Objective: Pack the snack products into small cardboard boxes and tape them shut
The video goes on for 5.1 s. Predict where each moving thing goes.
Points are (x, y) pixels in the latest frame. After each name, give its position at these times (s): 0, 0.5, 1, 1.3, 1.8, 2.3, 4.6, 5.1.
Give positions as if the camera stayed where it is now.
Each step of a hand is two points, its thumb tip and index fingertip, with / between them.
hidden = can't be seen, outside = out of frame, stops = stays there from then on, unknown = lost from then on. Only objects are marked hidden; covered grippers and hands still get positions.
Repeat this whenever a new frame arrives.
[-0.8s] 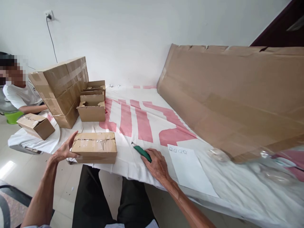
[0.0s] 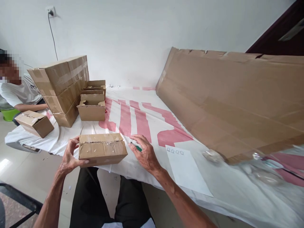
small cardboard box with torn seam: (102, 149) (108, 150) (113, 148) (106, 148) (111, 146) (110, 144) hidden hidden
small white sticker: hidden hidden (95, 149) (95, 149) (111, 146) hidden (189, 145) (198, 147)
left hand: (89, 161)/(79, 146) (97, 167)/(87, 137) (105, 166)/(94, 138) (114, 166)/(101, 138) (121, 164)/(108, 137) (117, 159)/(106, 135) unknown
right hand: (129, 143)/(127, 139) (128, 146)/(124, 141) (134, 139)/(131, 135) (107, 149)/(105, 149) (112, 144)/(112, 147) (106, 143)/(104, 143) (189, 144)/(187, 148) (203, 145)/(194, 143)

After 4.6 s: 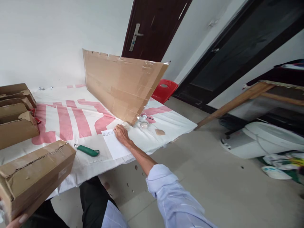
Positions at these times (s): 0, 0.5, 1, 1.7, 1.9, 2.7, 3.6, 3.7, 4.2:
small cardboard box with torn seam: hidden hidden (28, 192) (34, 195) (40, 195) (39, 197) (36, 193) (37, 191) (36, 203)
green utility knife: (87, 150) (87, 150) (86, 153) (70, 153) (35, 183) (11, 197) (82, 163) (79, 168) (79, 168)
small white sticker: (114, 130) (118, 130) (114, 138) stops
right hand: (114, 130)/(114, 133) (119, 127)/(116, 128) (91, 154)/(92, 150) (71, 155)/(73, 152) (42, 177)/(44, 179) (20, 189)/(35, 182) (83, 158)/(82, 156) (70, 161)/(67, 157) (58, 216)/(62, 211)

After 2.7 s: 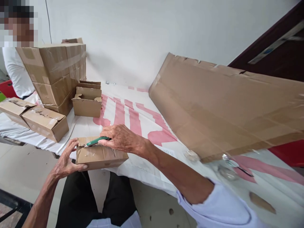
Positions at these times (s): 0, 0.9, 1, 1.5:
green utility knife: (96, 141) (132, 153) (135, 155) (135, 155)
left hand: (87, 164)/(83, 144) (83, 164)/(79, 133) stops
right hand: (99, 140)/(106, 142) (134, 149)/(132, 147) (129, 144)/(125, 140) (115, 175)/(118, 175)

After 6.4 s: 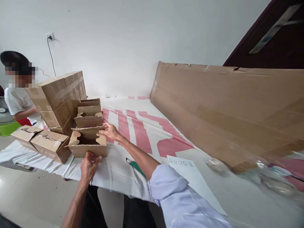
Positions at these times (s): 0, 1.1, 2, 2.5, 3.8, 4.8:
small cardboard box with torn seam: (89, 142) (92, 114) stops
small cardboard box with clear tape: (50, 146) (50, 146) (94, 156) (99, 156) (100, 161) (104, 160)
left hand: (98, 157)/(94, 159) (100, 138)/(100, 126) (105, 159)/(105, 143) (83, 172)/(82, 144) (110, 174)/(98, 150) (116, 171)/(101, 145)
right hand: (100, 132)/(102, 127) (141, 174)/(141, 170) (141, 172)/(139, 167) (141, 172)/(139, 167) (102, 164)/(102, 161) (104, 152)/(104, 158)

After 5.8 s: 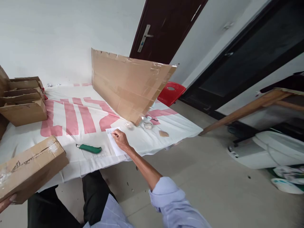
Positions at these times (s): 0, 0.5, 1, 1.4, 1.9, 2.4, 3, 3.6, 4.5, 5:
small cardboard box with clear tape: hidden hidden hidden (52, 172) (51, 175) (49, 179) (48, 183) (49, 180) (49, 176) (49, 175)
green utility knife: (89, 149) (89, 149) (89, 149) (89, 149) (94, 156) (83, 134) (46, 165) (61, 161) (93, 154) (91, 156)
small white sticker: (113, 134) (110, 135) (109, 140) stops
right hand: (113, 135)/(113, 137) (110, 135)/(110, 139) (110, 134)/(108, 137) (79, 154)/(77, 152) (90, 157)/(89, 154) (85, 140)/(85, 144) (42, 165)/(53, 166) (54, 163)/(68, 156) (92, 151)/(91, 150) (72, 157)/(68, 160)

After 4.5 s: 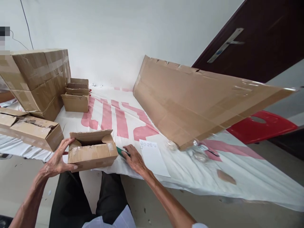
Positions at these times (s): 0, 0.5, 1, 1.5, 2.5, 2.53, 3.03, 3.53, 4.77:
white, teal and pink packet: hidden hidden hidden hidden (91, 156) (91, 156) (93, 155) (100, 128) (87, 114)
left hand: (77, 164)/(76, 139) (76, 167)/(72, 137) (77, 166)/(75, 141) (76, 169)/(72, 140) (77, 170)/(73, 140) (77, 170)/(73, 140) (78, 171)/(75, 140) (75, 155)/(68, 121) (85, 119)/(83, 112)
right hand: (123, 150)/(122, 149) (110, 146)/(105, 147) (112, 145)/(108, 146) (107, 164)/(106, 138) (100, 160)/(96, 154) (100, 160)/(96, 154) (99, 160)/(90, 150) (105, 132)/(95, 112) (97, 108)/(93, 109)

